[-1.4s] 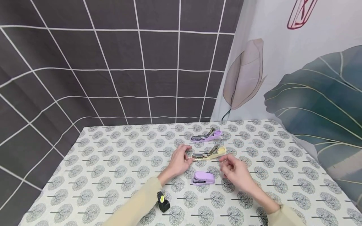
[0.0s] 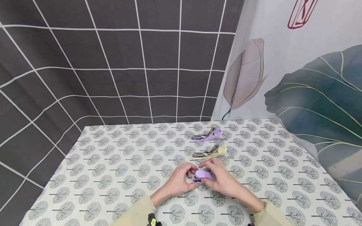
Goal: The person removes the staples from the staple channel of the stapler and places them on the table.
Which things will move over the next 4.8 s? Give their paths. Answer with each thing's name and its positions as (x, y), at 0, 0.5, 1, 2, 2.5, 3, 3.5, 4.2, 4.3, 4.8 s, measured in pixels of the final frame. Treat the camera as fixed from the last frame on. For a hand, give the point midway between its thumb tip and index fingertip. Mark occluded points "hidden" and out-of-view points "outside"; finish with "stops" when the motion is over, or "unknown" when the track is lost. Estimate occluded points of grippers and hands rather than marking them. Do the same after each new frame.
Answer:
purple mini stapler: (204, 176) (204, 176) (203, 176) (205, 176) (206, 177) (207, 177) (209, 176) (212, 177) stops
right hand: (203, 176) (202, 177) (201, 177) (211, 175) (214, 175) (218, 176) (220, 175) (227, 178) (227, 178) (230, 170)

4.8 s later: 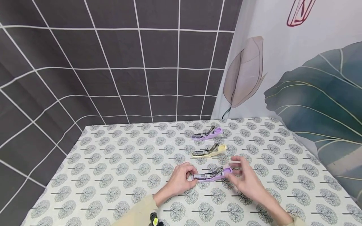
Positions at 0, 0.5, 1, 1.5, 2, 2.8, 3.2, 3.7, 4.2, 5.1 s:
purple mini stapler: (212, 175) (210, 175) (212, 174) (213, 173) (213, 172) (216, 171) (218, 171) (218, 171) (218, 171) (205, 178)
silver strip of staples: (199, 176) (199, 176) (199, 176) (199, 176) (199, 176) (198, 176) (198, 177) (198, 177) (199, 175) (205, 170)
right hand: (230, 168) (213, 178) (204, 182) (202, 181) (202, 181) (203, 180) (202, 179) (201, 177) (204, 177) (209, 173)

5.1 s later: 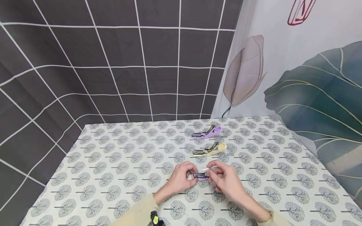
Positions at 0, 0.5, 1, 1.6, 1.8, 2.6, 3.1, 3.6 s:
purple mini stapler: (205, 176) (210, 175) (212, 174) (213, 174) (213, 174) (212, 174) (212, 174) hidden
silver strip of staples: (205, 169) (213, 165) (226, 161) (237, 162) (237, 165) (238, 175) (237, 177) hidden
right hand: (209, 172) (218, 168) (232, 164) (242, 164) (243, 167) (243, 177) (242, 179) unknown

